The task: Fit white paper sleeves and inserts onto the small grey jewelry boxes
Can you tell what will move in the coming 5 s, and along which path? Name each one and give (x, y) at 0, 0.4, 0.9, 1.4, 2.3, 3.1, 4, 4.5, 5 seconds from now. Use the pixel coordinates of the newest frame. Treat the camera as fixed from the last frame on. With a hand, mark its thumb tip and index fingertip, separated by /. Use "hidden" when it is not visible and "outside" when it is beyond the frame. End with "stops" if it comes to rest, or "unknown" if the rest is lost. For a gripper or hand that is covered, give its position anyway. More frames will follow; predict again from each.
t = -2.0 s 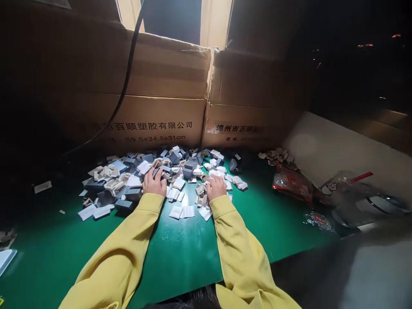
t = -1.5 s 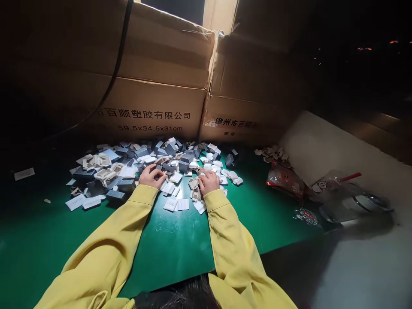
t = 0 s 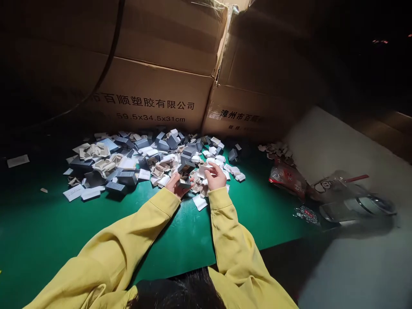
small grey hinged jewelry box: (185, 179) (186, 177) (187, 181) (189, 180) (190, 179) (193, 176) (180, 171) (169, 168) (177, 175)
white folded box liner: (205, 170) (200, 170) (192, 176) (190, 178) (189, 180) (190, 181) (179, 174) (168, 169) (177, 171)
flat white card insert: hidden hidden hidden hidden hidden hidden (177, 198) (174, 196) (195, 170)
left hand: (181, 174)/(184, 172) (182, 173)/(185, 172) (183, 174)/(188, 171) (185, 175)/(189, 172) (186, 176)/(189, 170) (188, 178)/(190, 172) (172, 168)/(182, 168) (161, 164)/(172, 161) (173, 169)/(177, 164)
right hand: (206, 171)/(207, 164) (204, 169)/(205, 169) (196, 174)/(196, 175) (195, 174)/(195, 175) (192, 175)/(190, 175) (190, 177)/(190, 176) (203, 171)/(200, 171) (174, 205)/(175, 192) (202, 173)/(197, 172)

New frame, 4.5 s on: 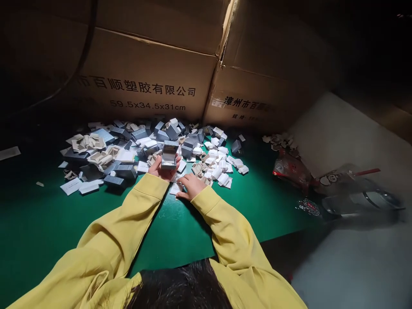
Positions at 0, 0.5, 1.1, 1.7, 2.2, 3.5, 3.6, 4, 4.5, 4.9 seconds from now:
small grey hinged jewelry box: (169, 160) (178, 167) (190, 174) (192, 171) (192, 174) (178, 170) (179, 170) (179, 167) stops
white folded box liner: (169, 160) (178, 163) (190, 171) (191, 173) (192, 174) (178, 171) (178, 170) (177, 169) stops
flat white card insert: (176, 189) (197, 162) (196, 164) (198, 166) (198, 167) (180, 161) (181, 160) (180, 158) stops
white padded box insert: hidden hidden hidden hidden hidden hidden hidden (206, 173) (199, 170) (194, 168)
left hand: (160, 155)/(172, 152) (173, 161)/(177, 156) (187, 167)/(193, 166) (188, 169)/(193, 167) (188, 170)/(195, 169) (170, 166)/(182, 165) (171, 166)/(182, 165) (171, 164)/(181, 163) stops
right hand: (175, 197)/(176, 184) (204, 166)/(199, 164) (201, 164)/(199, 164) (200, 165)/(197, 165) (201, 165)/(201, 166) (203, 176)/(205, 177) (204, 178)/(205, 177) (204, 177)/(202, 178) unknown

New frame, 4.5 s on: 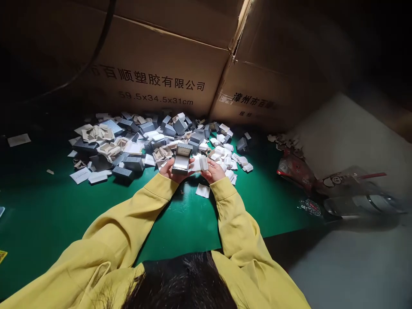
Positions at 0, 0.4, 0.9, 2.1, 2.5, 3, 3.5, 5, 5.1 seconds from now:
white padded box insert: (204, 165) (199, 163) (199, 163) (195, 165) (194, 167) (195, 168) hidden (195, 167) (194, 167)
left hand: (174, 157)/(188, 157) (177, 157)/(188, 155) (179, 156)/(188, 154) (181, 159)/(186, 156) (183, 160)/(188, 157) (184, 162)/(189, 158) (191, 168)/(188, 155) stops

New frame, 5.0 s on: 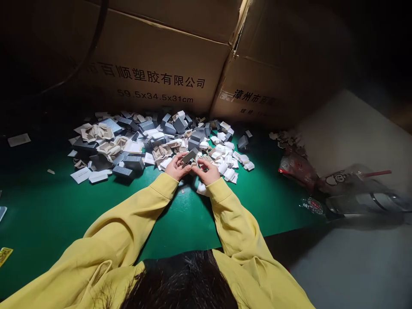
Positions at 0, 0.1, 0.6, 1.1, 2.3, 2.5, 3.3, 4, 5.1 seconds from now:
left hand: (192, 166)/(187, 154) (192, 167)/(187, 155) (190, 164)/(185, 154) (185, 160)/(187, 156) (186, 161)/(187, 154) (188, 164)/(188, 153) (190, 165)/(193, 157) (191, 168)/(195, 159) (191, 166)/(192, 163)
right hand: (191, 167)/(194, 160) (191, 168)/(194, 161) (188, 172)/(189, 161) (190, 170)/(189, 162) (195, 165)/(193, 163) (192, 165)/(194, 159) (193, 167)/(192, 164) (189, 169)/(191, 167) (185, 180)/(188, 167)

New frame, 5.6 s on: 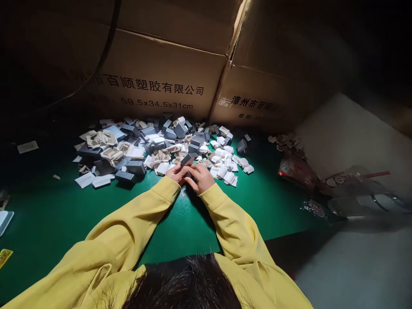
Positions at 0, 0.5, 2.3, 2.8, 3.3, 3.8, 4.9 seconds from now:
small grey hinged jewelry box: (187, 165) (191, 170) (228, 155) hidden hidden hidden hidden
small grey hinged jewelry box: hidden hidden (134, 167) (134, 167) (130, 166) (146, 157) (197, 172)
white folded box liner: hidden hidden hidden hidden (201, 193) (201, 193) (199, 171)
left hand: (189, 167)/(188, 164) (191, 170)/(191, 167) (220, 164)/(227, 154) (211, 165)/(219, 154) (147, 163)/(134, 155) (156, 165)/(117, 143) (194, 164)/(200, 165)
right hand: (183, 178)/(182, 169) (195, 168)/(192, 167) unknown

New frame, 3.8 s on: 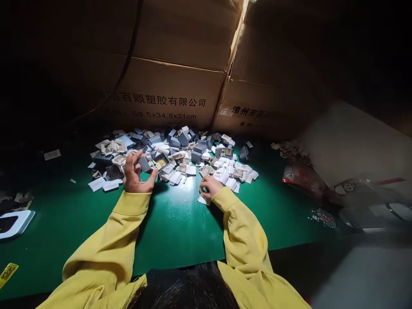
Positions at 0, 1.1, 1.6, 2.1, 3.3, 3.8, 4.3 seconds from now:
small grey hinged jewelry box: (152, 162) (199, 177) (200, 179) (201, 180) (197, 179) (186, 174) (188, 176)
white folded box liner: (203, 198) (201, 177) (200, 181) (199, 181) (195, 181) (186, 176) (187, 177)
left hand: (161, 169)/(128, 150) (197, 170)/(203, 171) (198, 172)/(205, 172) (198, 171)/(204, 173) (191, 173)/(200, 170) (182, 166)/(190, 163) (182, 167)/(191, 163)
right hand: (203, 194)/(201, 193) (205, 175)/(206, 176) (203, 180)/(199, 181) (202, 179)/(200, 181) (214, 169)/(209, 170) (199, 166)/(200, 164) (200, 171)/(201, 170)

